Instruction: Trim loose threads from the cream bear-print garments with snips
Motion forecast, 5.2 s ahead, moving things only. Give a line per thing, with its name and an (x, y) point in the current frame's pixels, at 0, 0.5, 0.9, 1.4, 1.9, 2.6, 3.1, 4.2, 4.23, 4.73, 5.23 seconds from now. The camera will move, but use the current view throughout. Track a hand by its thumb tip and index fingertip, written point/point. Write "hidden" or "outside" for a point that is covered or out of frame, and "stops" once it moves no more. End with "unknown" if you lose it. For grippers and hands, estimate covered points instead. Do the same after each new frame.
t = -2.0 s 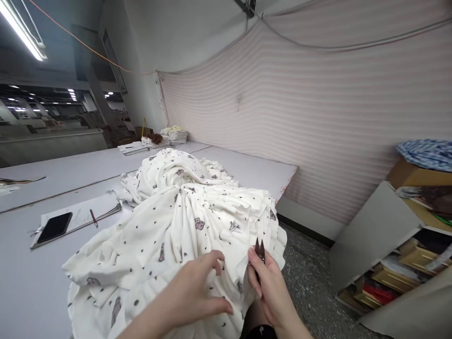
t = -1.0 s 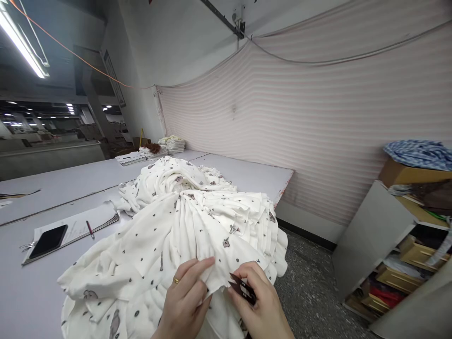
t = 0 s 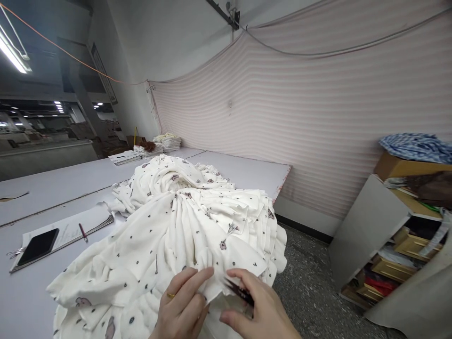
black thread snips: (241, 292) (233, 271) (235, 260) (234, 261) (240, 255) (256, 227) (245, 217) (239, 223) (239, 223) (231, 218) (236, 219)
cream bear-print garment bundle: (180, 259) (179, 253) (179, 250) (182, 244) (186, 244) (189, 236) (196, 219) (191, 218) (192, 218) (192, 214) (194, 214)
left hand: (200, 292)/(203, 314) (212, 265)/(216, 263) (211, 255)/(213, 259) (218, 256)/(219, 257) (212, 250)/(216, 253) (226, 218)/(224, 214) (220, 214)/(223, 215) (214, 222)/(222, 218) (215, 221)/(222, 218) (222, 211)/(227, 217) (226, 215)/(228, 220)
right hand: (229, 300)/(225, 286) (223, 267)/(219, 268) (223, 260)/(221, 253) (224, 260)/(220, 261) (237, 253)/(232, 258) (249, 223)/(244, 221) (239, 216)/(236, 208) (234, 222)/(229, 222) (235, 223)/(229, 222) (224, 218)/(221, 214) (231, 216)/(227, 219)

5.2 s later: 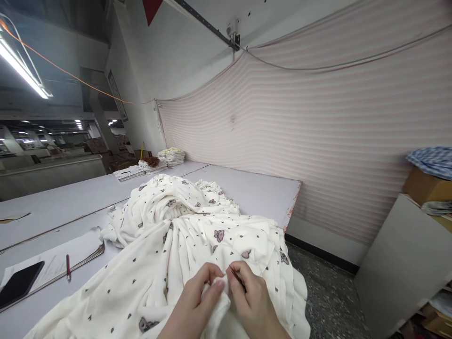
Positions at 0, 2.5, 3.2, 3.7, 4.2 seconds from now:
black thread snips: (239, 280) (265, 260) (248, 291) (248, 279) (248, 283)
cream bear-print garment bundle: (182, 273) (190, 303) (200, 283) (194, 279) (191, 276)
left hand: (224, 278)/(228, 280) (122, 289)/(127, 277) (212, 294)/(216, 312) (224, 280)/(222, 278) (234, 280)/(232, 288)
right hand: (231, 275)/(227, 279) (254, 254)/(248, 243) (242, 295)/(238, 290) (238, 274)/(237, 273) (238, 276)/(236, 281)

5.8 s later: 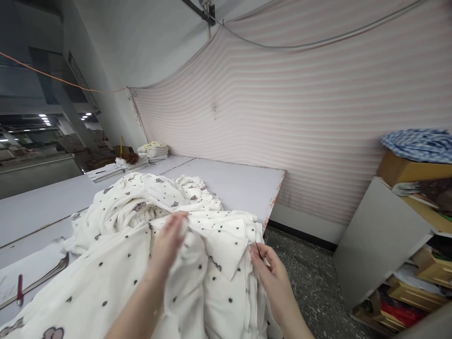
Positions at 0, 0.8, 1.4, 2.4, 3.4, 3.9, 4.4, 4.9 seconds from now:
black thread snips: (262, 256) (246, 256) (234, 275) (251, 245) outside (215, 320) outside (204, 303)
cream bear-print garment bundle: (173, 278) (175, 271) (168, 274) (173, 275) (155, 298) (138, 306) (138, 306) (135, 301)
right hand: (252, 251)/(250, 247) (236, 251)/(234, 255) (225, 269)/(218, 263) (245, 238)/(243, 239) outside/(200, 316) (203, 316)/(199, 314) (205, 329)/(203, 319) (196, 305)/(190, 285)

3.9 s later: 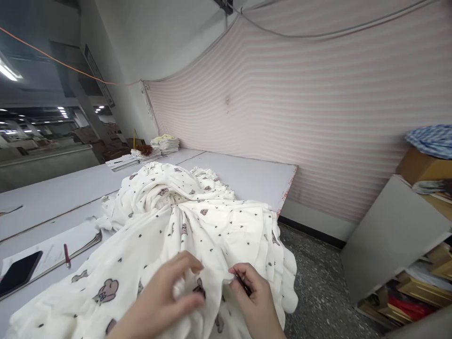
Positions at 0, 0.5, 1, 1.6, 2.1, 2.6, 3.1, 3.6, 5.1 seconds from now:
black thread snips: (242, 282) (253, 301) (235, 267) (243, 273) (244, 279) (237, 265) (266, 224) (287, 228) (260, 257)
cream bear-print garment bundle: (180, 266) (182, 264) (179, 260) (179, 263) (179, 268) (180, 261) (197, 242) (209, 228) (198, 238)
left hand: (199, 293)/(200, 271) (216, 269)/(217, 275) (217, 261)/(221, 260) (216, 270)/(223, 256) (218, 277)/(227, 272) (225, 257)/(225, 264) (233, 211)/(229, 207) (199, 205)/(192, 212) (223, 252)/(233, 251)
right hand: (232, 279)/(228, 277) (237, 286)/(233, 280) (227, 268)/(221, 254) (234, 269)/(227, 260) (241, 277)/(232, 272) (234, 266)/(226, 258) (257, 219)/(255, 223) (278, 221)/(276, 219) (252, 255)/(244, 244)

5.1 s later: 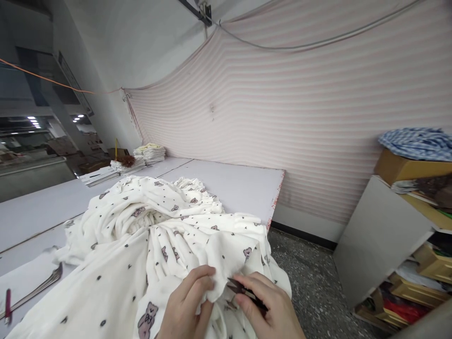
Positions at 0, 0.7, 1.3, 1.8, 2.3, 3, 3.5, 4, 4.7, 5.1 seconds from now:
black thread snips: (247, 294) (233, 284) (228, 286) (231, 286) (239, 282) (232, 319) (252, 294) (263, 275) (257, 298) (266, 288)
cream bear-print garment bundle: (169, 278) (162, 282) (158, 282) (158, 284) (158, 282) (152, 302) (155, 302) (168, 296) (183, 288) (167, 302)
left hand: (202, 292)/(214, 291) (205, 282)/(211, 275) (201, 282)/(210, 275) (207, 281)/(212, 277) (208, 283)/(213, 280) (184, 319)/(197, 325) (163, 306)/(166, 304) (176, 306)/(195, 278) (210, 287)/(204, 299) (213, 331)/(221, 328)
right hand: (238, 293)/(228, 278) (227, 284)/(219, 271) (221, 286)/(213, 274) (226, 287)/(218, 275) (226, 279)/(221, 272) (229, 322)/(218, 314) (242, 289)/(240, 277) (253, 264)/(249, 265) (261, 309)/(249, 277) (259, 285)/(257, 291)

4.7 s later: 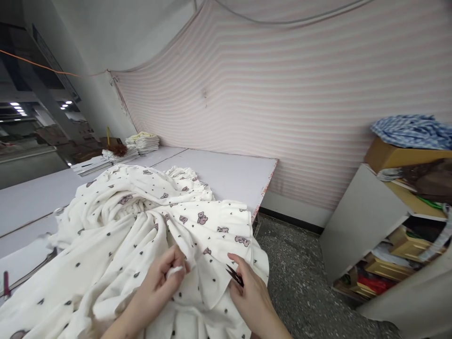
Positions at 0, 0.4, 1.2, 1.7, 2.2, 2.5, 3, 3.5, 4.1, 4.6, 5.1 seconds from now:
black thread snips: (235, 276) (243, 267) (221, 303) (223, 276) (217, 273) (217, 282) (251, 256) (244, 247) (239, 227) (256, 242) (241, 266)
cream bear-print garment bundle: (159, 268) (147, 281) (141, 288) (144, 279) (145, 279) (147, 275) (156, 268) (163, 247) (162, 242) (161, 249) (159, 250)
left hand: (186, 267)/(179, 278) (191, 305)/(198, 301) (183, 304)/(193, 312) (195, 275)/(194, 277) (200, 280)/(202, 278) (200, 274)/(201, 277) (171, 235)/(176, 239) (236, 235)/(236, 230) (188, 253)/(186, 257) (218, 260)/(227, 258) (210, 265)/(220, 263)
right hand: (237, 285)/(229, 258) (236, 265)/(234, 271) (210, 304)/(201, 300) (213, 276)/(210, 271) (207, 268)/(206, 274) (206, 282)/(203, 273) (238, 252)/(239, 251) (239, 239)/(235, 241) (238, 227)/(234, 220) (248, 236)/(248, 234) (233, 266)/(228, 266)

